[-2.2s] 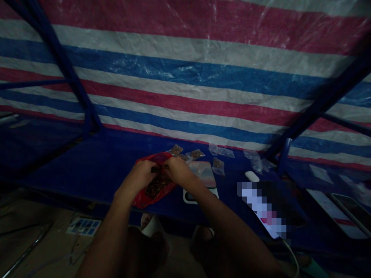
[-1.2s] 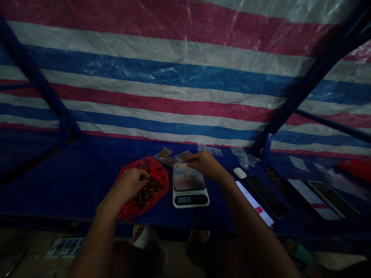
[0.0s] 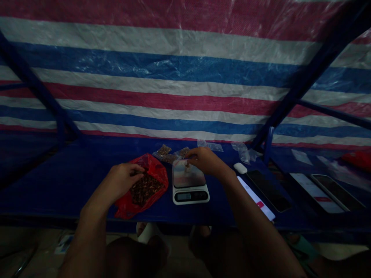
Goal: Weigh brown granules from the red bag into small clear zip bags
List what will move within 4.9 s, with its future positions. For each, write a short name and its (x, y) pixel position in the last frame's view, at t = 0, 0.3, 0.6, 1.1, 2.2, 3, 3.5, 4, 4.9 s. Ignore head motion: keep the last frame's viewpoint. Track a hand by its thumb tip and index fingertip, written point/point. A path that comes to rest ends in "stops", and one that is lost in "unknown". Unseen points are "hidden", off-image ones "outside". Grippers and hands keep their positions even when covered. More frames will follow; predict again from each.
left hand: (142, 174)/(144, 174) (166, 165)/(168, 162) (190, 163)/(194, 163) (192, 165)/(196, 160) (176, 161)/(179, 163) (142, 186)/(148, 177) unknown
right hand: (189, 161)/(183, 160) (193, 150)/(190, 151) (196, 150)/(193, 151) (198, 149)/(194, 151) (196, 151)/(193, 152) (180, 171)/(162, 167) (149, 183)/(150, 177) (156, 176)/(151, 177) (188, 164)/(185, 165)

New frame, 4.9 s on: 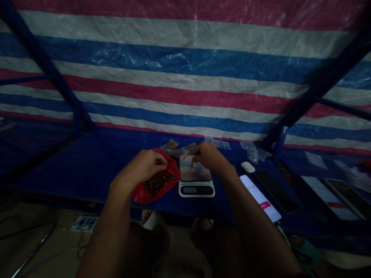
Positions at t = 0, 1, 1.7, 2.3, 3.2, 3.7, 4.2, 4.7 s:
left hand: (165, 167)/(168, 167) (191, 159)/(196, 160) (197, 159)/(201, 161) (197, 157)/(202, 161) (197, 159)/(202, 158) (196, 157)/(200, 157) (195, 155)/(197, 154) (198, 153)/(200, 151)
right hand: (196, 158)/(192, 160) (200, 147)/(194, 146) (202, 149)/(198, 150) (204, 148)/(200, 149) (211, 168)/(208, 173) (202, 155)/(197, 155) (201, 152)/(195, 154) (199, 149)/(197, 150)

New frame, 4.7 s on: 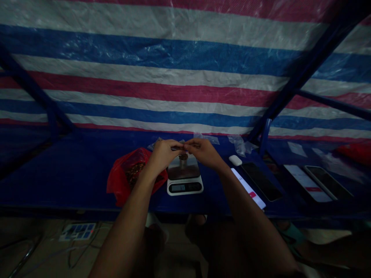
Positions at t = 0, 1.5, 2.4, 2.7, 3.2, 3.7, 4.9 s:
right hand: (185, 146)/(183, 147) (184, 154)/(183, 154) (183, 150)/(180, 149) (184, 151)/(182, 151) (184, 154)/(182, 156) (182, 150)/(178, 146) (184, 153)/(181, 152)

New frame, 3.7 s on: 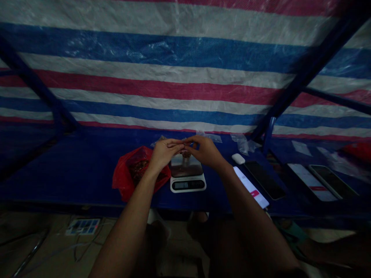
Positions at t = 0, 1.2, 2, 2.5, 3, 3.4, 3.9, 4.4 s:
left hand: (186, 146)/(184, 143) (187, 149)/(185, 145) (186, 151)/(188, 149) (187, 145)/(187, 142) (186, 150)/(188, 150) (186, 151)/(188, 148) (186, 150)/(187, 150) (186, 152)/(187, 153)
right hand: (186, 147)/(182, 144) (187, 150)/(184, 149) (190, 149)/(185, 153) (188, 148)/(185, 147) (192, 152)/(188, 152) (191, 152)/(186, 153) (195, 149)/(190, 151) (190, 174)/(187, 174)

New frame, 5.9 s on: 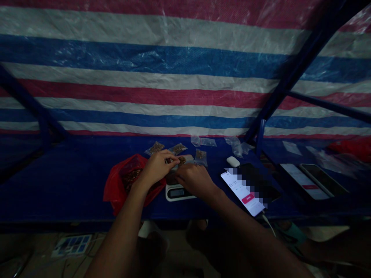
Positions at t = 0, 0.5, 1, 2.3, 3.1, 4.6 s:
left hand: (179, 160)/(180, 161) (174, 157)/(176, 157) (173, 155)/(175, 156) (175, 155)/(177, 161) (175, 155)/(180, 155) (157, 164)/(158, 167)
right hand: (179, 176)/(178, 178) (182, 172)/(181, 173) (185, 156)/(183, 154) (185, 156)/(183, 155) (186, 156)/(183, 154) (201, 151)/(198, 148)

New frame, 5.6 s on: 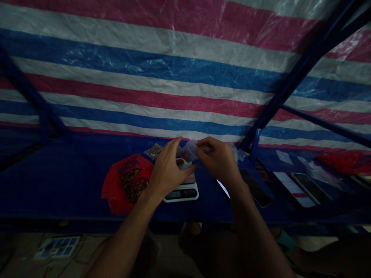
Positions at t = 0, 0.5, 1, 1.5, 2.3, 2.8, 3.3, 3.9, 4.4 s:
small clear zip bag: (189, 150) (162, 153) (167, 161) (170, 165) (171, 163) (173, 159) (175, 156) (170, 159) (172, 160)
small clump of brown granules: (180, 163) (180, 163) (180, 163) (179, 163) (171, 163) (169, 162) (169, 162) (168, 162) (172, 164)
left hand: (195, 165)/(184, 138) (168, 155)/(166, 143) (173, 168)/(170, 155) (178, 173)/(177, 159) (177, 169)/(177, 158) (181, 162)/(180, 152) (171, 157)/(173, 147) (168, 151)/(170, 150) (172, 154)/(173, 152)
right hand: (198, 148)/(196, 146) (187, 153)/(185, 149) (181, 169)/(179, 163) (180, 168)/(178, 161) (178, 164)/(174, 154) (176, 156)/(174, 145) (179, 157)/(178, 142) (178, 155)/(176, 151) (179, 151)/(178, 153)

